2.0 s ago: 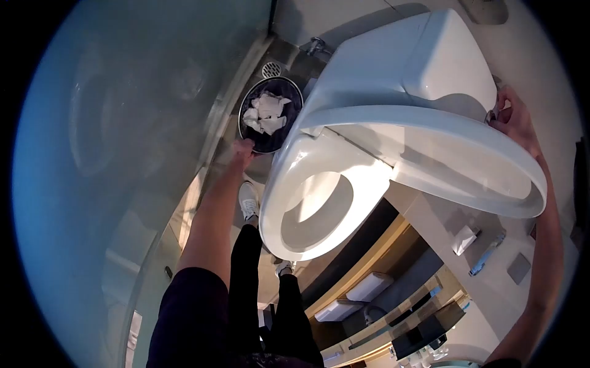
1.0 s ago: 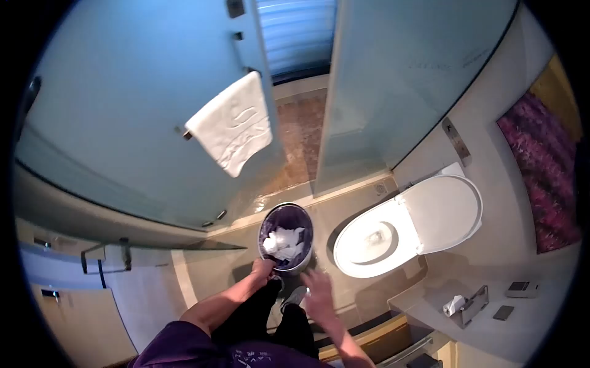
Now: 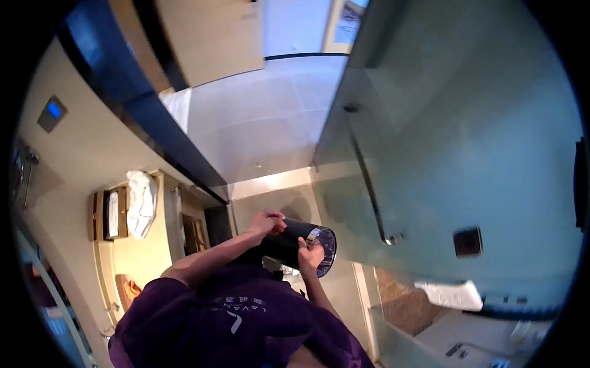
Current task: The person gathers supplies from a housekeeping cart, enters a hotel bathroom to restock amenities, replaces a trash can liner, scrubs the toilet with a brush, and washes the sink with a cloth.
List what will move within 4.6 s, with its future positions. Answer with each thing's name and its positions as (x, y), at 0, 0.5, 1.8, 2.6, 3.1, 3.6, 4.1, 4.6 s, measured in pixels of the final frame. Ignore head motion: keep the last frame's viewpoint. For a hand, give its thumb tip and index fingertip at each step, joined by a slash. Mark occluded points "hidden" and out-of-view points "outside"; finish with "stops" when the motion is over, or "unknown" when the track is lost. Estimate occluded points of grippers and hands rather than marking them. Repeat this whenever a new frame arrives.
black trash can with purple liner: (300, 245) (258, 129) (180, 57) (121, 79) (73, 108) (35, 136) (33, 142) (57, 123)
left hand: (280, 219)/(283, 218) (226, 129)/(229, 128) (182, 64)/(179, 69) (114, 86)/(115, 89) (96, 115)/(95, 116) (96, 122)/(95, 125) (89, 120)/(89, 122) (103, 102)/(103, 104)
right hand: (300, 239)/(308, 242) (253, 138)/(259, 134) (187, 61)/(186, 62) (122, 79)/(122, 80) (72, 104)/(73, 104) (44, 121)/(43, 123) (42, 137)/(39, 139) (48, 119)/(49, 120)

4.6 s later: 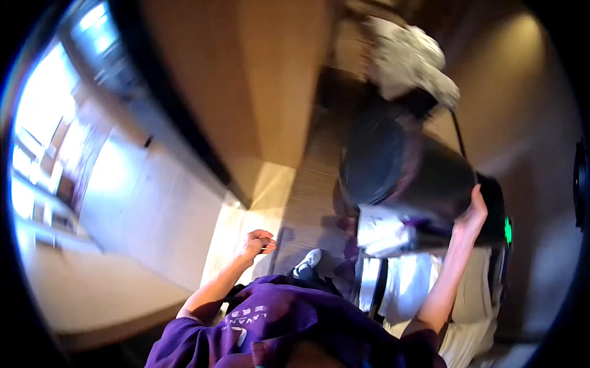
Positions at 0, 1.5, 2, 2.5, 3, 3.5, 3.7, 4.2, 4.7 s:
black trash can with purple liner: (406, 170) (106, 194) (126, 123) (164, 82) (181, 54) (194, 46) (196, 41) (203, 37) (218, 39)
left hand: (268, 240)/(271, 237) (114, 214)/(112, 210) (123, 138)/(124, 136) (161, 93)/(163, 95) (175, 66)/(178, 66) (189, 54)/(193, 55) (192, 49)/(195, 50) (199, 44)/(201, 45) (215, 45)/(216, 47)
right hand: (473, 185)/(467, 185) (119, 201)/(134, 202) (136, 139)/(136, 143) (168, 97)/(170, 101) (175, 51)/(176, 50) outside/(187, 0) outside (222, 30)/(222, 30) (224, 47)/(224, 49)

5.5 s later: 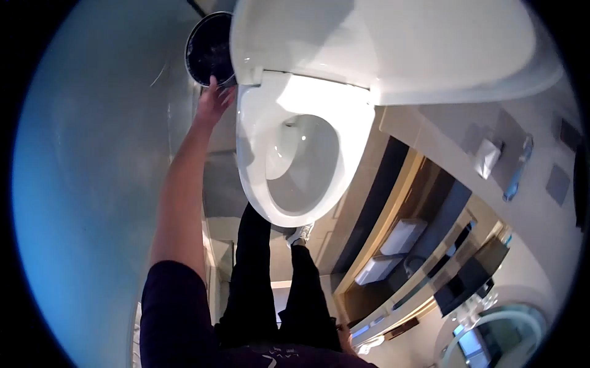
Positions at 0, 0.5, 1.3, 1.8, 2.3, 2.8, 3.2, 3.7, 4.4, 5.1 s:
black trash can with purple liner: (211, 50) (212, 73) stops
white toilet seat: (302, 155) (302, 155) (349, 47) (374, 91) stops
spray bottle of blue cleaner: hidden hidden (482, 291) (482, 291) (483, 297) outside outside (317, 326) (338, 318) outside
left hand: (214, 80)/(222, 82) (281, 232)/(294, 211) (389, 75)/outside (429, 338)/(437, 332) (402, 361)/(406, 355) outside outside (269, 349)/(265, 345) (262, 352)/(261, 349) (271, 354)/(273, 352)
right hand: (336, 329)/(334, 327) (344, 310)/(339, 309) (350, 316)/(349, 310) (445, 322)/(445, 320) (485, 305)/(488, 300) outside outside (303, 333)/(309, 320) (335, 321)/(343, 310) outside

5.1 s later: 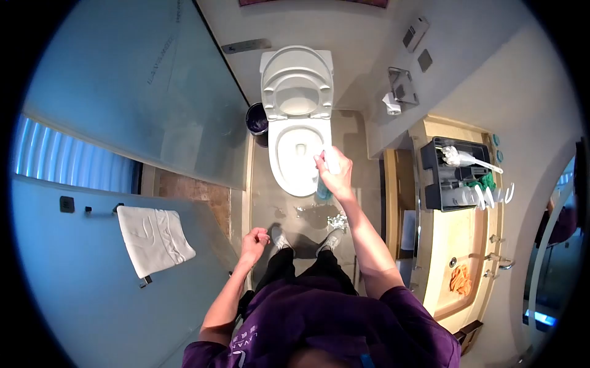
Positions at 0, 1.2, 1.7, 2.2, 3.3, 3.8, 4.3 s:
spray bottle of blue cleaner: (325, 176) (514, 220) (501, 196) (491, 188) (491, 188) hidden hidden
white toilet brush: (467, 159) (467, 159) (467, 159) (467, 159) (484, 158) (454, 145) (312, 159)
left hand: (264, 238)/(266, 232) (366, 230)/(368, 226) (362, 230)/(364, 226) (344, 226)/(345, 222) (337, 228)/(337, 224) (347, 219)/(348, 213) (309, 141)/(315, 149)
right hand: (316, 157)/(322, 159) (523, 216)/(525, 216) (503, 186)/(506, 191) (507, 194)/(505, 182) (512, 162)/(511, 162) (494, 174)/(491, 173) (327, 188)/(328, 179)

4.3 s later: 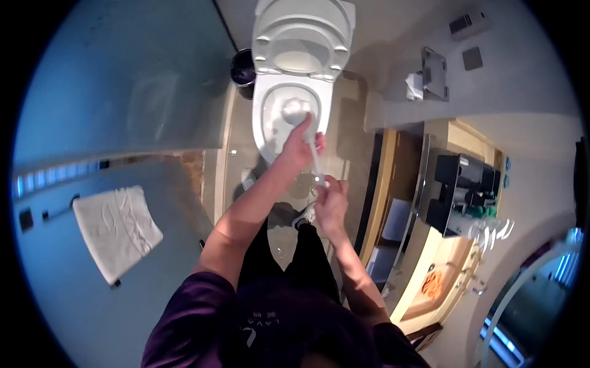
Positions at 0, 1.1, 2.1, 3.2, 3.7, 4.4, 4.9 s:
white toilet brush: (308, 141) (284, 146) (303, 87) (262, 129) (277, 173) (297, 155) (284, 152)
left hand: (310, 119)/(315, 129) (237, 209)/(237, 207) (246, 199)/(245, 195) (243, 194)/(243, 191) (245, 190)/(244, 187) (244, 195)/(243, 192) (235, 187)/(234, 183)
right hand: (324, 189)/(327, 177) (287, 161)/(290, 147) (320, 112)/(317, 93) (268, 154)/(273, 134) (295, 202)/(288, 180) (309, 169)/(311, 154) (299, 157)/(297, 151)

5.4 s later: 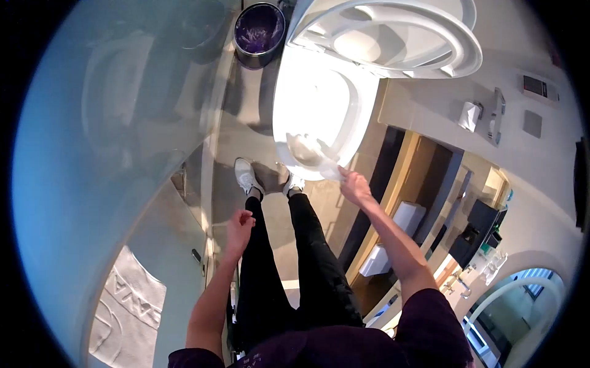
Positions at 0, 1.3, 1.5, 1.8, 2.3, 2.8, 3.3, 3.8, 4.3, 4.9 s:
white toilet brush: (324, 164) (320, 99) (320, 165) (340, 142) (314, 108) (326, 99) (310, 109) (343, 82) (308, 124) (331, 157)
left hand: (252, 218)/(251, 214) (294, 216)/(292, 213) (299, 215)/(297, 211) (300, 213)/(298, 209) (284, 213)/(283, 210) (290, 199)/(289, 195) (288, 197)/(288, 194) (282, 197)/(282, 192) (267, 214)/(266, 209) (271, 213)/(269, 209)
right hand: (346, 179)/(341, 165) (330, 118)/(326, 115) (343, 181)/(336, 164) (351, 170)/(347, 154) (315, 120)/(319, 111) (344, 113)/(338, 107) (320, 122)/(320, 104) (368, 104)/(358, 88) (333, 140)/(322, 126) (350, 192)/(345, 166)

